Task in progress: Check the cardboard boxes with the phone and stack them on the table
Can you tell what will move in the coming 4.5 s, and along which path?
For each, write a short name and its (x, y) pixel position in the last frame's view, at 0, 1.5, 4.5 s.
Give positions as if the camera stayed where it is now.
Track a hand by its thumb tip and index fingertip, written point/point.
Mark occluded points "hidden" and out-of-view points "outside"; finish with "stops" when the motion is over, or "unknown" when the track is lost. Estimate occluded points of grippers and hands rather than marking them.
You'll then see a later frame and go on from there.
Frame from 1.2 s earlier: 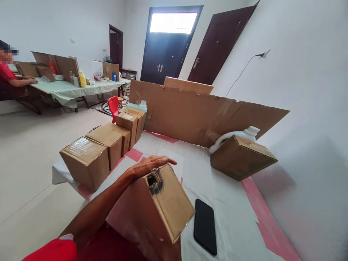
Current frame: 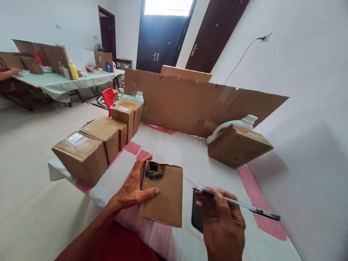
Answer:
small plain cardboard box with a black-marked hole: (162, 193) (164, 200) (159, 171)
clear and black pen: (237, 203) (179, 194) hidden
left hand: (158, 190)/(152, 157) (160, 193)/(153, 160) (145, 163)/(147, 161)
right hand: (213, 191)/(211, 192) (186, 197)/(190, 200) (171, 194)/(175, 185)

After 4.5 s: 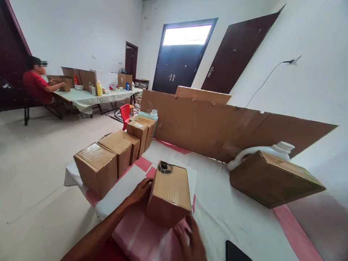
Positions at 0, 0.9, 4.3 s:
small plain cardboard box with a black-marked hole: (169, 194) (155, 149) (150, 151)
cardboard box with green print: (273, 180) (273, 180) (187, 195)
left hand: (155, 182)/(157, 181) (148, 151)/(141, 143) (198, 234)/(200, 202)
right hand: (181, 226)/(187, 215) (170, 145)/(164, 145) (214, 218)/(199, 209)

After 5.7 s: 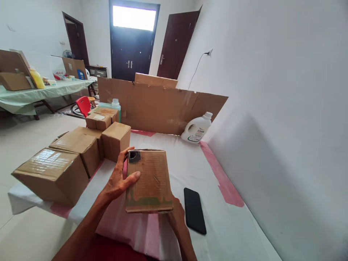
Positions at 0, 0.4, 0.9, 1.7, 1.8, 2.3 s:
cardboard box with green print: (148, 181) (153, 191) (155, 199) (157, 197) (157, 197) (156, 200)
clear and black pen: hidden (199, 188) (186, 193) hidden hidden hidden
left hand: (140, 171)/(134, 148) (148, 186)/(140, 154) (153, 194)/(145, 159) (150, 192)/(142, 159) (149, 191)/(142, 159) (149, 194)/(143, 160)
right hand: (162, 196)/(165, 200) (183, 184)/(184, 189) (158, 181)/(156, 178) (171, 197)/(170, 198) (173, 197)/(173, 199) (188, 207)/(195, 213)

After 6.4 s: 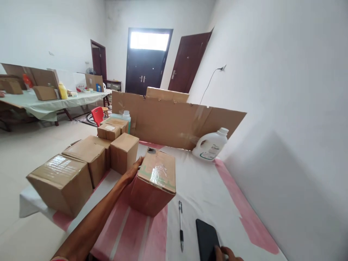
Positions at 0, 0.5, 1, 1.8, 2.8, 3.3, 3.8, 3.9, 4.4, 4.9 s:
small plain cardboard box with a black-marked hole: (124, 152) (124, 152) (124, 152) (124, 152) (124, 152) (126, 159) (129, 178) (126, 181) (131, 168) (147, 181)
cardboard box with green print: hidden (157, 192) (172, 160) (229, 159) (218, 158) stops

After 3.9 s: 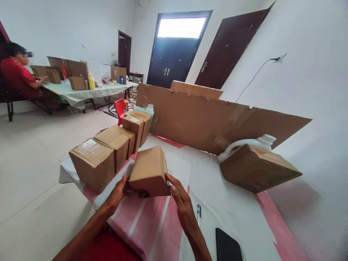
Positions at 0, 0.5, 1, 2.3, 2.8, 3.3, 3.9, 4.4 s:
small plain cardboard box with a black-marked hole: (149, 173) (154, 161) (173, 178) (183, 206) (184, 206) (183, 207) stops
clear and black pen: (198, 215) (198, 215) (198, 215) (240, 217) (306, 246) (203, 219) (205, 237) (205, 237)
black smartphone: (228, 246) (228, 246) (228, 246) (228, 246) (228, 246) (228, 246) (221, 252) outside
left hand: (125, 173)/(137, 178) (139, 163)/(139, 153) (167, 171)/(162, 155) (177, 205)/(179, 176) (177, 203)/(178, 175) (177, 199)/(177, 174) (177, 201)/(178, 176) (177, 206)/(180, 178)
right hand: (173, 185)/(166, 174) (168, 158)/(173, 152) (177, 202)/(184, 196) (210, 200)/(206, 199) (258, 209)/(252, 209) (196, 222)/(197, 232) (218, 250)/(228, 259) outside/(236, 247)

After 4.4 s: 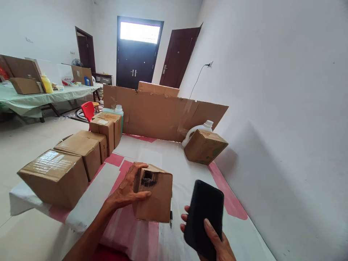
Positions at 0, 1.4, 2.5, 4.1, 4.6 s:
small plain cardboard box with a black-marked hole: (153, 194) (144, 175) (151, 173) (215, 157) hidden
black smartphone: (204, 217) (160, 211) (195, 210) (195, 210) hidden
left hand: (148, 193)/(148, 168) (148, 190)/(146, 165) (139, 164)/(143, 163) unknown
right hand: (207, 217)/(194, 208) (177, 201)/(150, 199) (160, 193)/(164, 184) (229, 162)/(218, 163) (139, 176)/(138, 179)

